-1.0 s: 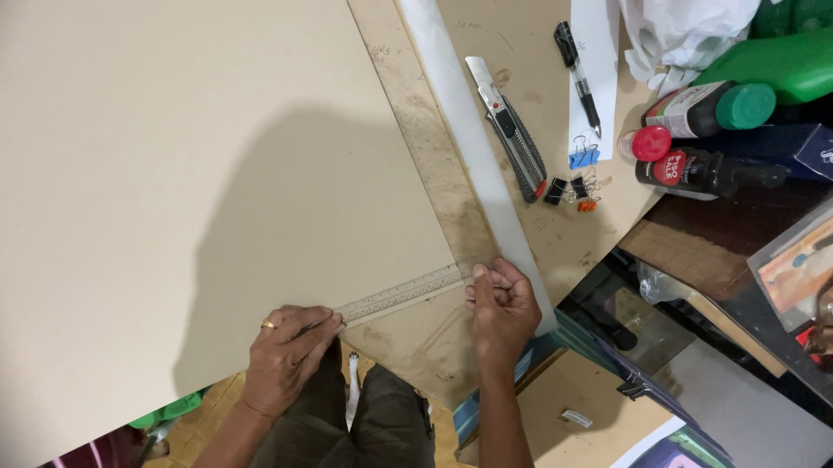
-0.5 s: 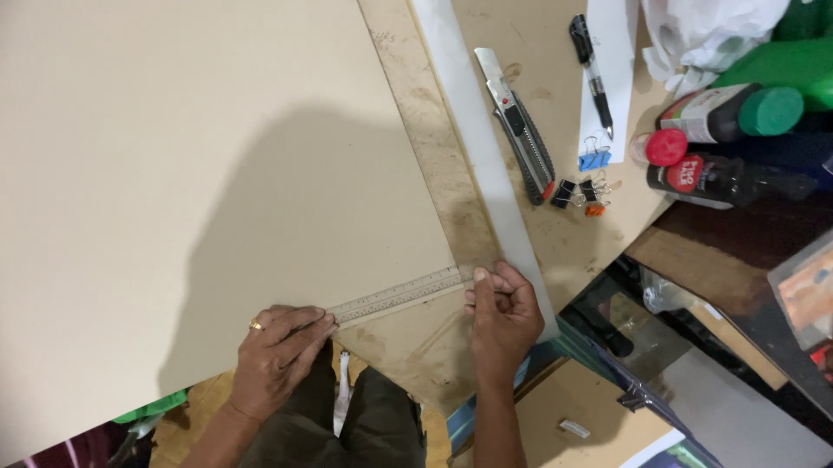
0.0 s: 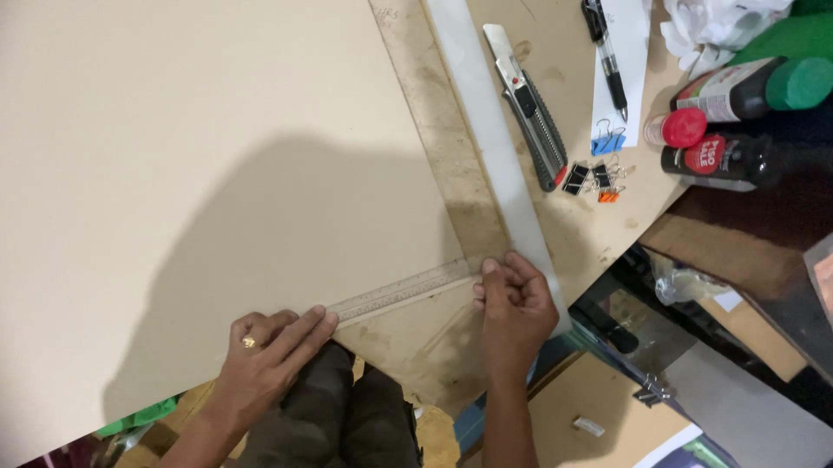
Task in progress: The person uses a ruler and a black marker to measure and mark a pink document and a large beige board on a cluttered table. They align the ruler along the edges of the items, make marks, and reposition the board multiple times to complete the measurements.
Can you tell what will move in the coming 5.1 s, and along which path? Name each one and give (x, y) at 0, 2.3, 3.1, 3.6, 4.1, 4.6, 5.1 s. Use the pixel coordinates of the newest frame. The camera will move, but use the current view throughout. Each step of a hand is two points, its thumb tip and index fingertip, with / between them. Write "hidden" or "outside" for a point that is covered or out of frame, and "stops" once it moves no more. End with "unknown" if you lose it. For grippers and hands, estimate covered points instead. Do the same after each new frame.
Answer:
large beige board: (195, 175) (195, 175) (185, 157) (115, 252) (183, 233) (148, 274) (134, 227)
clear plastic ruler: (404, 289) (433, 328) (450, 262) (431, 283) (413, 303) (408, 312) (402, 323)
left hand: (302, 341)/(330, 317) (322, 388)/(333, 382) outside outside outside/(197, 466) (316, 425)/(305, 412) (225, 438)/(222, 442)
right hand: (493, 262)/(505, 255) (519, 259)/(527, 231) (529, 221)/(529, 201) (517, 220)/(520, 212) (502, 273)/(517, 265) (513, 280)/(514, 269) (498, 293)/(508, 262)

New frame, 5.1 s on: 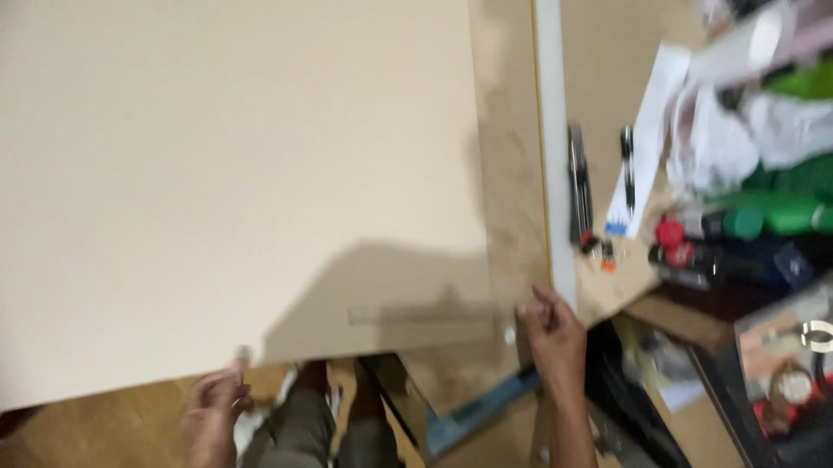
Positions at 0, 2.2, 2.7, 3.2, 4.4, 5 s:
large beige board: (234, 169) (193, 136) (305, 93) (298, 59) (336, 146) (336, 146)
clear plastic ruler: (436, 313) hidden (451, 326) (390, 306) (412, 315) (376, 338)
left hand: (235, 372)/(228, 376) outside outside (54, 68)/(29, 58) (304, 292)/(338, 276) (316, 307)/(327, 297)

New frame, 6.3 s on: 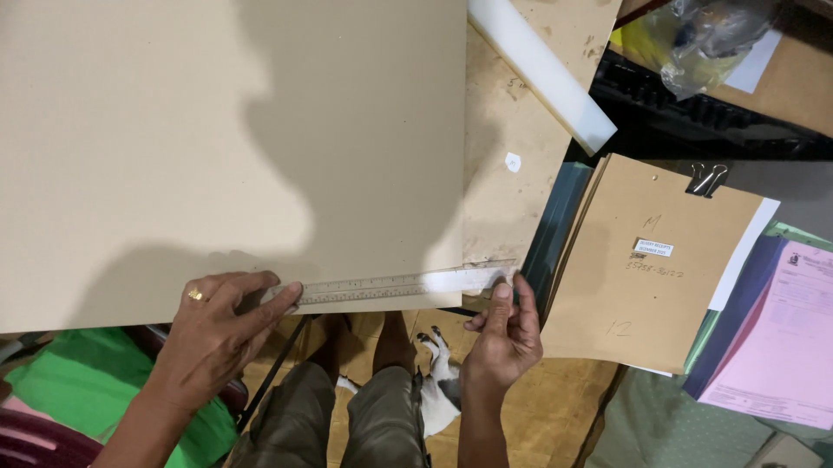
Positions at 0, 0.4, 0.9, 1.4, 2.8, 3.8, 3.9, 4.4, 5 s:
right hand: (503, 294)/(518, 279) (502, 289)/(511, 279) (497, 291)/(506, 285) (495, 293)/(506, 285) (496, 290)/(496, 291) stops

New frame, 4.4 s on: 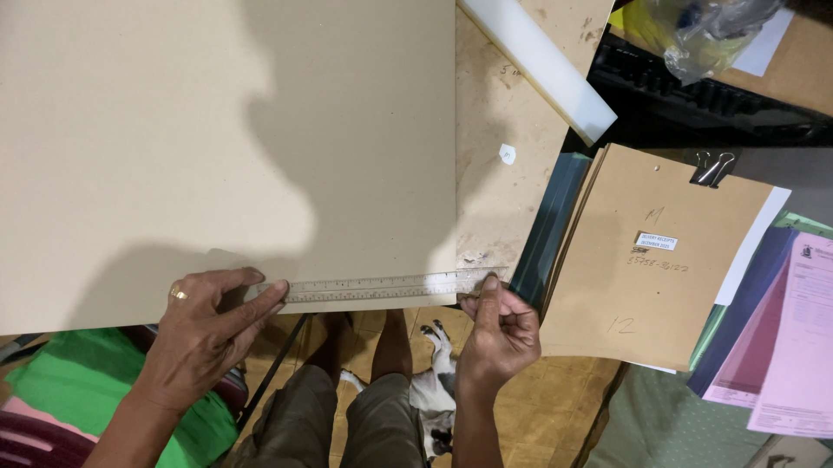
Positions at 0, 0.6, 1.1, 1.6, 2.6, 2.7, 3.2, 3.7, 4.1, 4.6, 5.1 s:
left hand: (274, 302)/(284, 287) (271, 305)/(283, 286) (272, 305)/(283, 286) (277, 299)/(286, 282) (276, 301)/(283, 284) (276, 301)/(283, 284) (299, 321)/(282, 288) (301, 353)/(308, 305) (295, 341)/(298, 305) (277, 332)/(292, 303) (288, 340)/(297, 302)

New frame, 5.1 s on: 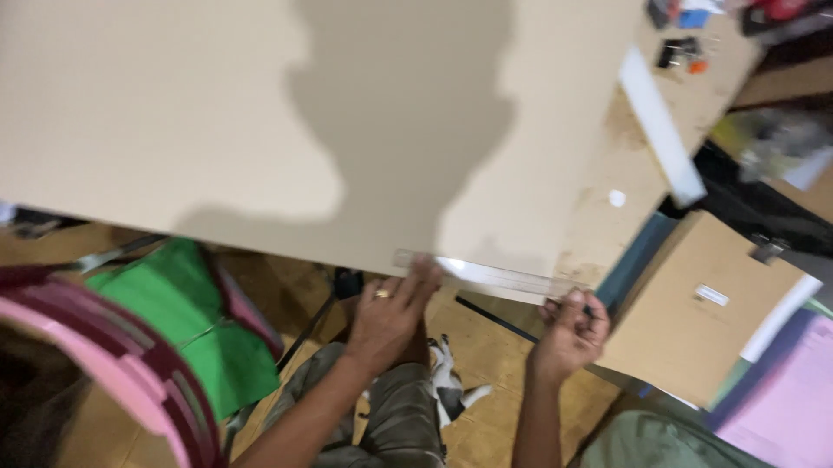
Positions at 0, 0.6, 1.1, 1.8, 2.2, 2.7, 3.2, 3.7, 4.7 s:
clear plastic ruler: (492, 276) (491, 275) (493, 273) (493, 273) (496, 272) (494, 272) (495, 273) (489, 271) (451, 274)
black marker pen: outside outside outside outside outside outside outside outside (471, 190)
left hand: (394, 303)/(435, 270) (426, 302)/(441, 273) (427, 302)/(442, 272) (431, 304)/(444, 271) (443, 301)/(453, 268) (445, 302)/(451, 268) (432, 317)/(461, 272) (432, 300)/(464, 268) (423, 285)/(442, 273)
right hand: (578, 298)/(585, 298) (583, 296)/(588, 293) (573, 291)/(587, 291) (565, 286)/(587, 288) (564, 285)/(587, 288) (563, 285)/(585, 288) (571, 288)/(587, 288) (668, 187)/(664, 179) (466, 195)/(456, 195)

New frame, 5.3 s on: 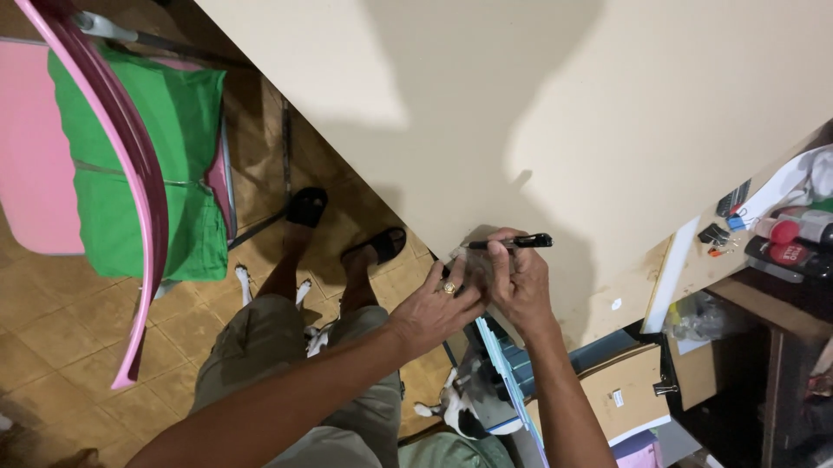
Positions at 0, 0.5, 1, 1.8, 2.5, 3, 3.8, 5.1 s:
clear plastic ruler: (479, 286) (477, 284) (477, 282) (516, 287) (784, 27) (796, 15) (782, 37) (804, 55)
black marker pen: (510, 242) (506, 241) (501, 240) hidden hidden (802, 162) (779, 177) (810, 167)
left hand: (458, 307)/(481, 295) (457, 306)/(486, 292) (464, 301)/(489, 289) (452, 312)/(511, 284) (728, 63)/(750, 12) (738, 35)/outside (736, 48)/(774, 3) (774, 56)/(817, 15)
right hand: (494, 241)/(487, 235) (492, 241)/(484, 237) (483, 242)/(477, 239) outside outside (810, 138)/(780, 152) (781, 158)/(770, 161) (820, 150)/(809, 147)

